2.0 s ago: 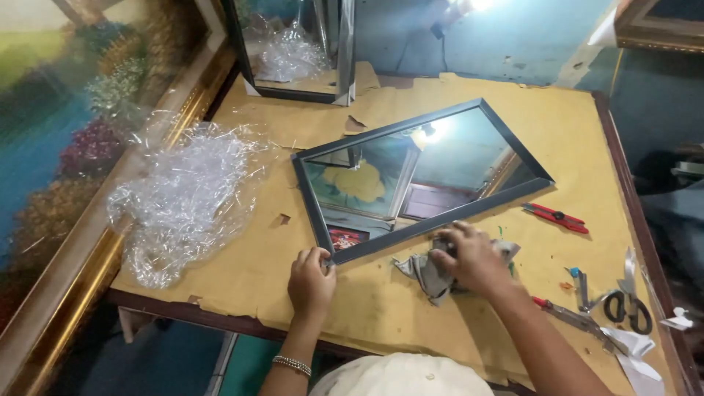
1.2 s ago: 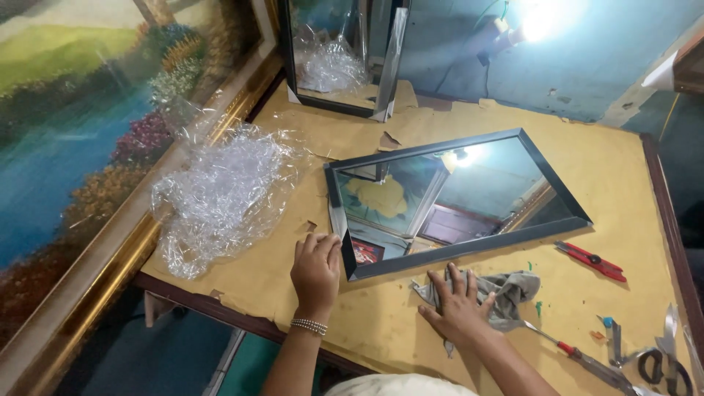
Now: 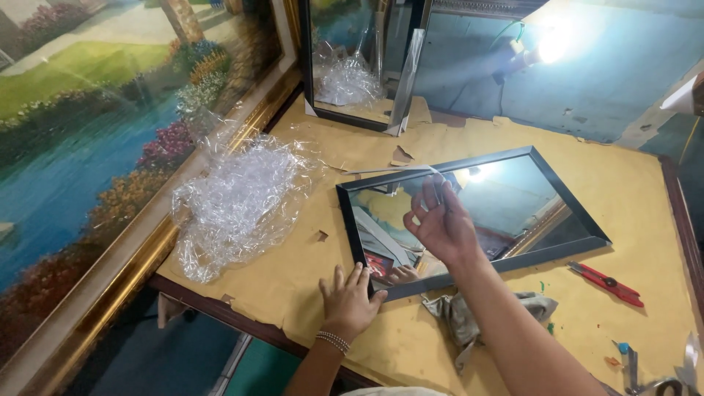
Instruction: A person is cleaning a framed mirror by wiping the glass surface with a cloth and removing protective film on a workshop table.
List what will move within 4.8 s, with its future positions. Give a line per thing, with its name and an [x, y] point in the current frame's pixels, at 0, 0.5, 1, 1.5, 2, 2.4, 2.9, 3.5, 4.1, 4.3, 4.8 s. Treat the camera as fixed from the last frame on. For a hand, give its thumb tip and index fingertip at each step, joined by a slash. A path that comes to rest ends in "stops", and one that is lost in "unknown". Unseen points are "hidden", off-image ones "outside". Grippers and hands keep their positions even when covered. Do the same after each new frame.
black-framed mirror: [468, 218] [468, 218] [468, 218] [468, 218] [468, 218] [468, 218] [457, 221] [455, 218] [456, 218] [455, 215] [453, 213]
white protective film strips: [396, 172] [338, 259] [328, 266] [335, 265] [336, 267] [338, 269] [336, 265] [331, 267] [338, 265] [350, 258] [486, 250]
left hand: [386, 289]/[367, 267] [330, 251]/[340, 252] [321, 259]/[328, 258] [355, 303]/[350, 298] [362, 306]/[348, 296] [359, 305]/[349, 297] [360, 279]/[362, 299] [363, 276]/[359, 288] [361, 263]/[353, 276] [371, 249]/[378, 264] [482, 248]/[488, 255]
right hand: [444, 181]/[438, 177] [375, 303]/[375, 296] [363, 304]/[370, 303] [385, 290]/[383, 278] [394, 293]/[391, 286] [394, 305]/[392, 291] [388, 298]/[396, 293] [376, 293]/[384, 293] [403, 248]/[403, 244] [425, 219]/[427, 215] [451, 283]/[449, 283]

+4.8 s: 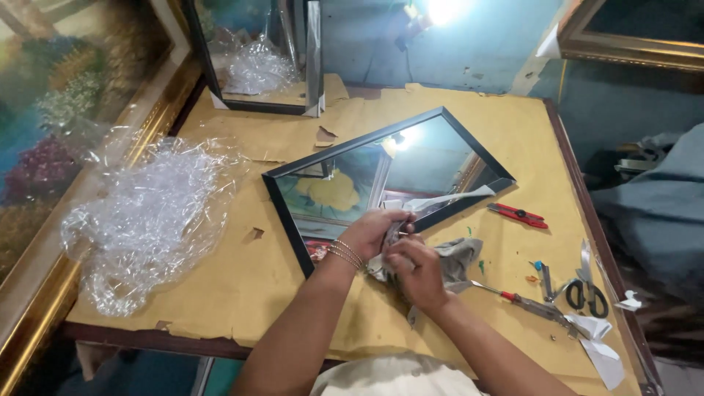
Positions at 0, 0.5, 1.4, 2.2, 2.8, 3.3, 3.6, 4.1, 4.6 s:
white protective film strips: [412, 215] [450, 216] [448, 233] [355, 216] [346, 216] [345, 213] [340, 198] [373, 196] [402, 241]
left hand: [410, 213]/[416, 219] [435, 217]/[430, 268] [437, 235]/[434, 252] [343, 227]/[339, 241] [335, 231]/[333, 242] [334, 230]/[330, 243] [336, 230]/[333, 245] [326, 227]/[336, 237] [394, 198]/[402, 220]
right hand: [386, 253]/[384, 254] [447, 193]/[438, 207] [495, 179]/[485, 194] [339, 178]/[332, 171] [252, 170]/[249, 171] [268, 163]/[266, 155] [339, 174]/[349, 170] [416, 210]/[428, 207] [410, 293]/[417, 285]

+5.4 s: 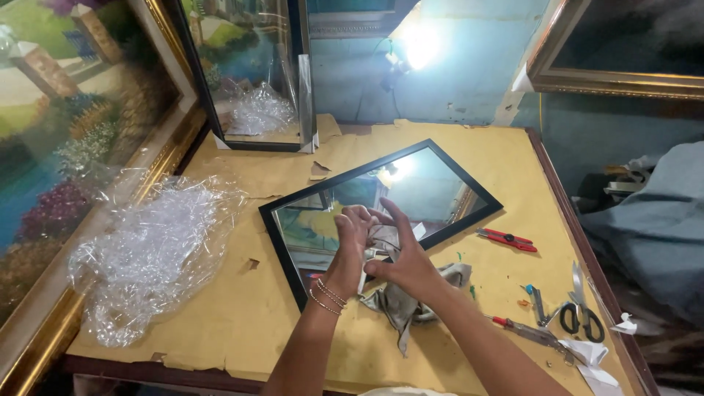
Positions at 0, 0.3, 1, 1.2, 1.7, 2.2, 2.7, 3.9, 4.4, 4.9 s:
white protective film strips: [376, 244] [373, 233] [352, 228] [387, 266] [405, 266] [405, 268] [413, 262] [408, 262] [400, 257] [414, 255]
left hand: [334, 210]/[374, 214] [312, 199]/[356, 206] [366, 236]/[368, 244] [376, 280]/[371, 281] [390, 248]/[400, 237] [406, 259]/[404, 249] [408, 254]/[403, 245] [397, 256]/[397, 242] [390, 248]/[396, 242] [395, 245]/[393, 241]
right hand: [356, 271]/[384, 198] [357, 261]/[371, 286] [380, 268]/[387, 284] [387, 277]/[398, 283] [402, 228]/[401, 231] [398, 243]/[393, 251] [417, 231]/[407, 238] [410, 259]/[407, 240] [403, 246]/[402, 236] [408, 255]/[404, 239]

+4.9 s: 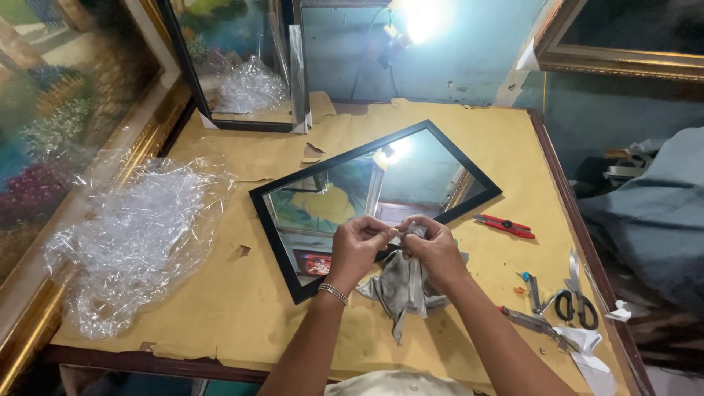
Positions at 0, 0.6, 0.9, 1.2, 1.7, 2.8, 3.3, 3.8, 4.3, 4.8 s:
white protective film strips: [411, 244] [383, 192] [439, 219] [437, 228] [427, 238] [418, 224] [404, 242] [401, 237] [404, 229] [401, 241]
left hand: [392, 233]/[390, 229] [350, 209]/[346, 214] [404, 238]/[398, 239] [417, 246]/[416, 246] [390, 239]/[396, 240] [381, 229]/[374, 231] [385, 234]/[391, 233] [384, 247]/[393, 239] [394, 236]/[397, 235] [401, 243]/[389, 233]
right hand: [405, 244]/[401, 227] [437, 211]/[423, 209] [404, 215]/[394, 228] [438, 211]/[433, 223] [437, 221]/[429, 223] [424, 224]/[421, 216] [438, 226]/[430, 230] [420, 226]/[404, 222] [403, 233]/[410, 233] [392, 249]/[392, 235]

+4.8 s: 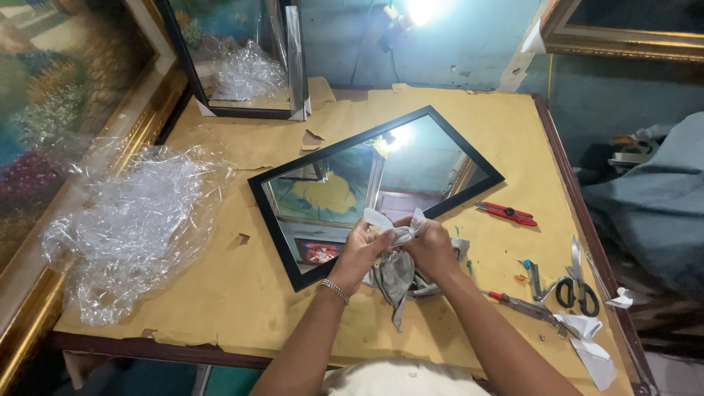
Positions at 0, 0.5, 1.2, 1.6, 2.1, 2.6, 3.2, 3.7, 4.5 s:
gray cloth: [404, 278] [404, 278] [404, 278] [404, 278] [404, 278] [404, 278] [404, 278] [402, 270] [402, 245]
white protective film strips: [398, 229] [394, 226] [393, 231] [392, 230] [392, 225] [390, 221] [597, 278] stops
left hand: [399, 231]/[388, 221] [385, 228]/[378, 224] [394, 234]/[387, 228] [393, 231]/[387, 226] [376, 221]/[370, 225] [365, 212]/[356, 217] [346, 214]/[348, 215] [285, 239]/[265, 233] [285, 245]/[248, 241]
right hand: [390, 237]/[390, 224] [389, 228]/[388, 221] [395, 225]/[394, 224] [401, 239]/[401, 223] [398, 224]/[401, 221] [409, 220]/[412, 218] [492, 210]/[455, 193] [389, 287]/[380, 266] [421, 223]/[416, 220]

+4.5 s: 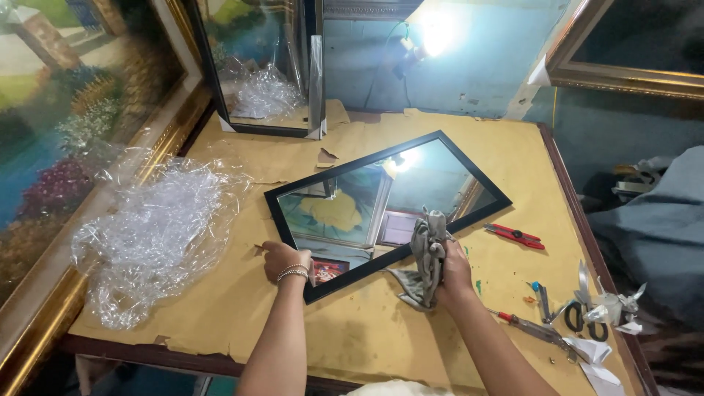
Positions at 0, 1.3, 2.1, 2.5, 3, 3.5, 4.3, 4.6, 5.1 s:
black-framed mirror: [380, 207] [356, 211] [358, 209] [357, 210] [358, 214] [357, 214] [346, 214] [336, 216] [344, 215]
gray cloth: [427, 259] [414, 222] [395, 242] [404, 236] [422, 221] [318, 264] [283, 225] [394, 211] [277, 215]
left hand: [301, 258]/[266, 252] [257, 234]/[248, 216] [253, 238]/[246, 222] [255, 235]/[252, 221] [260, 244]/[258, 228] [246, 251]/[262, 252] [249, 259]/[265, 249] [229, 246]/[255, 240] [213, 230]/[249, 221]
right hand: [438, 240]/[433, 237] [404, 232]/[403, 211] [391, 254]/[386, 236] [382, 237]/[381, 224] [412, 216]/[411, 202] [280, 299]/[274, 269] [239, 246]/[237, 223] [377, 195]/[400, 185] [241, 232]/[247, 206]

